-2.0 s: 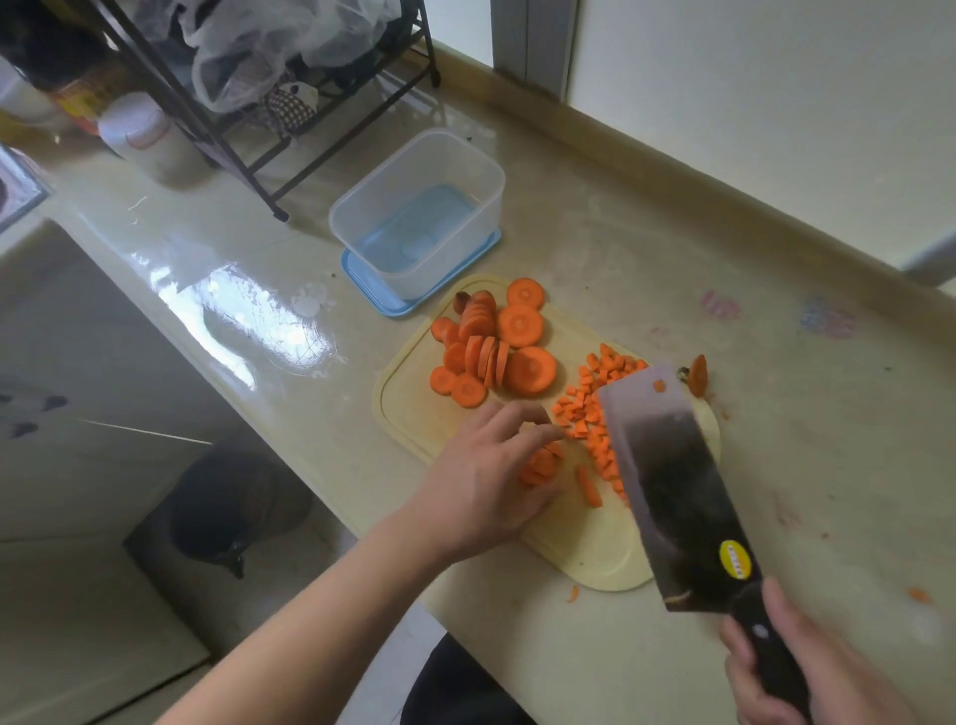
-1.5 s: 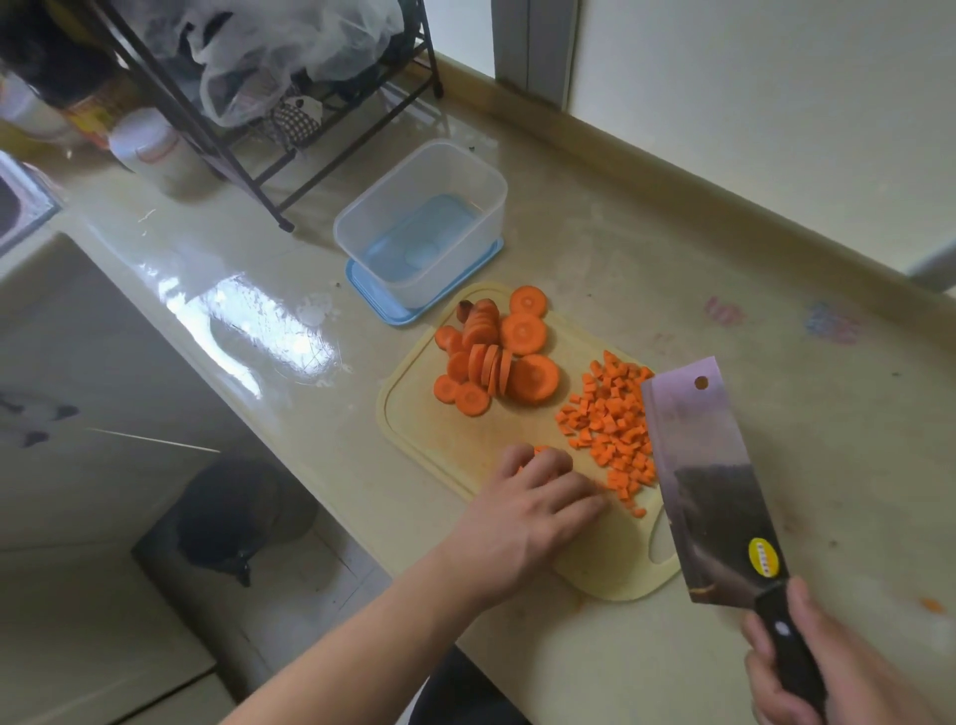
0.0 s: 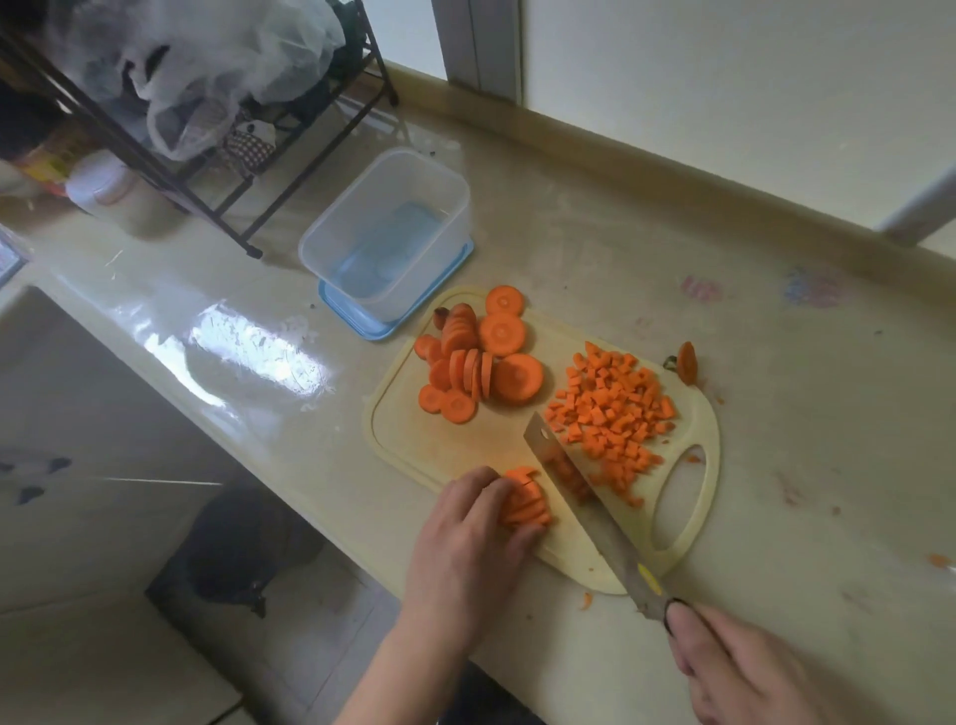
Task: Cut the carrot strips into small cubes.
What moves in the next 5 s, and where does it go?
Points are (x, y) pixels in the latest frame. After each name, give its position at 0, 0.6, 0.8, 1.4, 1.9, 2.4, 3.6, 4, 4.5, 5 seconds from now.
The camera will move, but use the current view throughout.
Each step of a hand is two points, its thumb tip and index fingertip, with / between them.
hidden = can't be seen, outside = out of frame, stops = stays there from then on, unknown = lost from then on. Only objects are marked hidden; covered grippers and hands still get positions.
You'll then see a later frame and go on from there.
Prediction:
cleaver with black handle: (609, 535) (606, 511) (605, 504) (619, 525) (617, 499) (608, 539) (605, 509) (596, 552) (596, 507) (584, 554)
bunch of carrot strips: (523, 499) (548, 479) (546, 479) (541, 475) (543, 478) (542, 478) hidden (516, 484) (522, 497) (526, 493)
left hand: (538, 524)/(512, 481) (570, 507)/(531, 481) (568, 501)/(521, 479) (544, 502)/(552, 482) (550, 501)/(550, 482) (541, 505)/(548, 488) (541, 506)/(537, 497) (521, 515)/(529, 499) (527, 515)/(526, 504) (515, 525)/(522, 507)
right hand: (668, 601)/(661, 654) (692, 580)/(663, 585) (696, 571)/(687, 595) (735, 606)/(710, 613) (697, 556)/(695, 596) (728, 638)/(683, 622) (685, 569)/(681, 610) (713, 649)/(687, 633) (667, 567)/(678, 611) (680, 638)/(682, 646)

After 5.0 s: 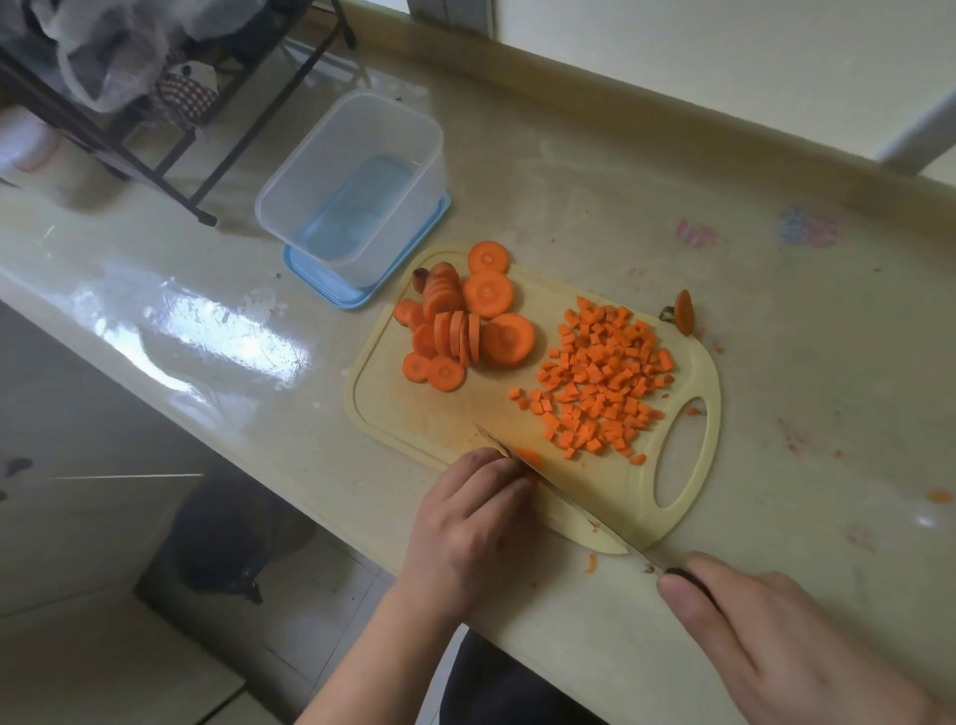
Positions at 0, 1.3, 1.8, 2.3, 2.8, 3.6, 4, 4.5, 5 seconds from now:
cleaver with black handle: (590, 517) (592, 504) (641, 423) (692, 387) (690, 401) (591, 472) (587, 487) (579, 469) (588, 496)
thick round carrot slice: (508, 339) (508, 339) (508, 339) (515, 341) (523, 343) (516, 450) stops
left hand: (513, 492)/(519, 474) (439, 445)/(445, 435) (587, 467)/(589, 451) (539, 380)/(548, 346) (513, 366)/(533, 315) (527, 473)/(525, 457) (519, 475)/(529, 451) (526, 469)/(522, 457) (523, 475)/(520, 459)
right hand: (702, 596)/(694, 601) (701, 557)/(687, 573) (758, 488)/(722, 511) (891, 476)/(752, 462) (801, 473)/(763, 510) (686, 519)/(657, 534) (706, 564)/(657, 546) (659, 518)/(662, 553) (738, 591)/(668, 563)

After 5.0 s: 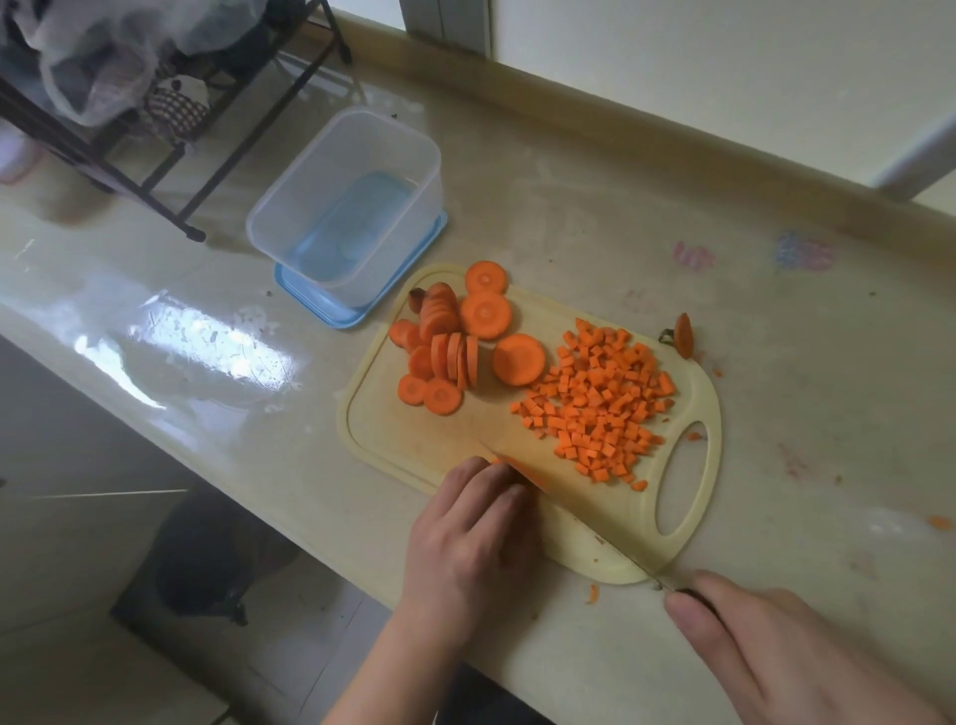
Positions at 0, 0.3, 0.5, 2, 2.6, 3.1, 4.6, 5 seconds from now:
cleaver with black handle: (592, 529) (570, 503) (580, 520) (573, 518) (556, 530) (581, 525) (758, 509) (811, 541)
thick round carrot slice: (511, 471) (508, 467) (510, 476) (512, 488) (521, 476) (509, 479) (594, 473) (573, 476)
left hand: (521, 501)/(519, 485) (519, 498)/(517, 487) (519, 502)/(513, 489) (506, 507)/(502, 497) (488, 505)/(495, 491) (498, 509)/(492, 503) (558, 498)/(571, 492) (588, 396)/(596, 381)
right hand: (754, 641)/(673, 597) (659, 569)/(652, 597) (682, 592)/(663, 609) (659, 577)/(675, 619) (652, 589)/(653, 612) (686, 597)/(685, 625) outside/(825, 606) outside/(875, 675)

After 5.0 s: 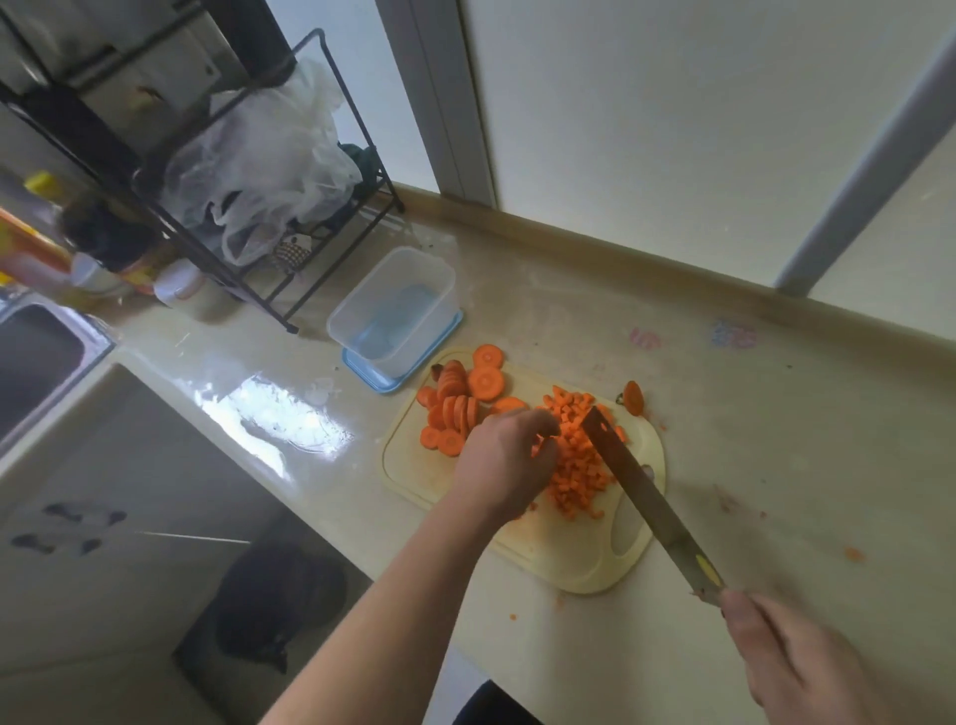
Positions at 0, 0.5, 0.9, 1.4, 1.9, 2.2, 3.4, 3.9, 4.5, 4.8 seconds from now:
cleaver with black handle: (662, 522) (663, 554) (628, 569) (551, 540) (545, 530) (547, 527) (546, 547) (551, 525) (524, 535) (542, 532)
thick round carrot slice: (541, 501) (523, 502) (513, 497) (505, 511) (506, 507) (505, 505) (506, 509) (508, 515) (499, 508) (499, 514)
left hand: (549, 439)/(557, 429) (510, 518)/(533, 490) (507, 511)/(516, 485) (518, 522)/(498, 491) (511, 518)/(500, 506) (512, 523)/(499, 500) (504, 535)/(507, 515) (506, 528)/(506, 515) (506, 523)/(506, 517) (500, 529)/(499, 520)
right hand: (736, 589)/(709, 618) (745, 631)/(710, 630) (685, 645)/(687, 655) (598, 589)/(607, 619) (592, 571)/(625, 615) (593, 567)/(610, 608) (609, 597)/(629, 628) (598, 569)/(624, 614) (571, 575)/(590, 616) (590, 574)/(615, 617)

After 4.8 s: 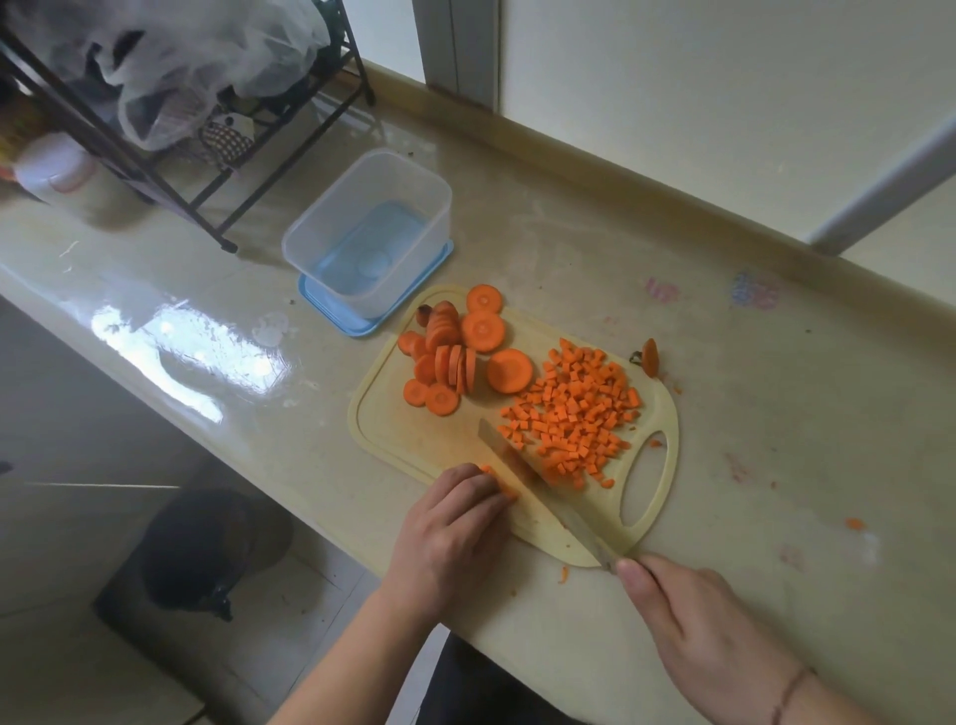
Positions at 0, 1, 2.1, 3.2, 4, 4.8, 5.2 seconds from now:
cleaver with black handle: (565, 513) (557, 507) (585, 479) (628, 493) (589, 522) (564, 531) (563, 511)
left hand: (501, 500)/(498, 489) (488, 502)/(488, 497) (409, 473)/(425, 446) (558, 389)/(563, 374) (504, 485)/(501, 470) (503, 484)/(502, 473) (504, 486)/(505, 477)
right hand: (639, 572)/(638, 601) (621, 553)/(634, 592) (652, 531)/(661, 563) (693, 534)/(722, 554) (647, 584)/(660, 600) (613, 595)/(621, 619) (633, 569)/(628, 595)

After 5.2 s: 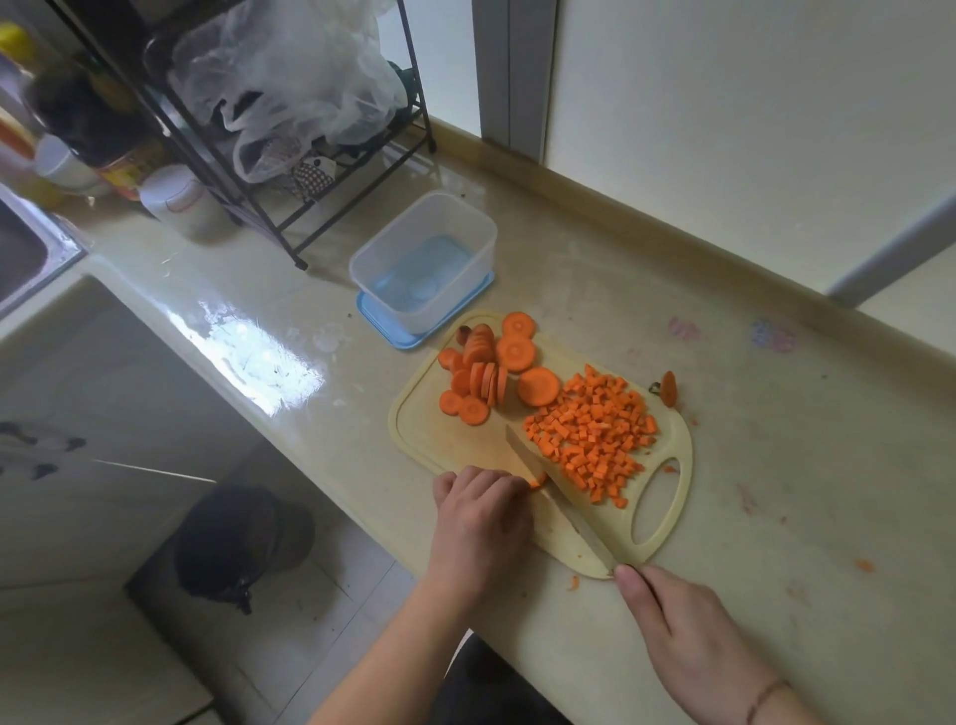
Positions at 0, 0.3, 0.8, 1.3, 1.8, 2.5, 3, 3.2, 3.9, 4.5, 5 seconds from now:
cleaver with black handle: (577, 516) (583, 520) (579, 529) (576, 528) (593, 486) (639, 484) (639, 492) (658, 506) (587, 511) (593, 464) (579, 499)
pile of diced carrot: (595, 431) (595, 431) (595, 431) (595, 431) (601, 426) (622, 400) (622, 400) (622, 400) (622, 400) (600, 411) (594, 427)
large round carrot slice: (538, 387) (538, 387) (538, 387) (538, 387) (538, 387) (538, 387) (545, 392) (547, 388) (493, 484) (509, 490) (532, 478)
left hand: (524, 493)/(525, 485) (527, 497)/(523, 482) (534, 491)/(527, 488) (528, 489)/(521, 499) (544, 464)/(540, 467) (563, 429)/(568, 425) (538, 389)/(561, 377) (551, 369)/(572, 346) (487, 470)/(486, 459) (523, 503)/(512, 467) (537, 499)/(538, 475)
right hand: (636, 567)/(633, 603) (653, 585)/(649, 615) (646, 588)/(646, 612) (640, 584)/(638, 617) (638, 553)/(661, 609) (668, 530)/(689, 562) (686, 541)/(709, 570) (725, 558)/(735, 589) (641, 555)/(671, 606) (647, 488)/(685, 530) (635, 541)/(662, 591)

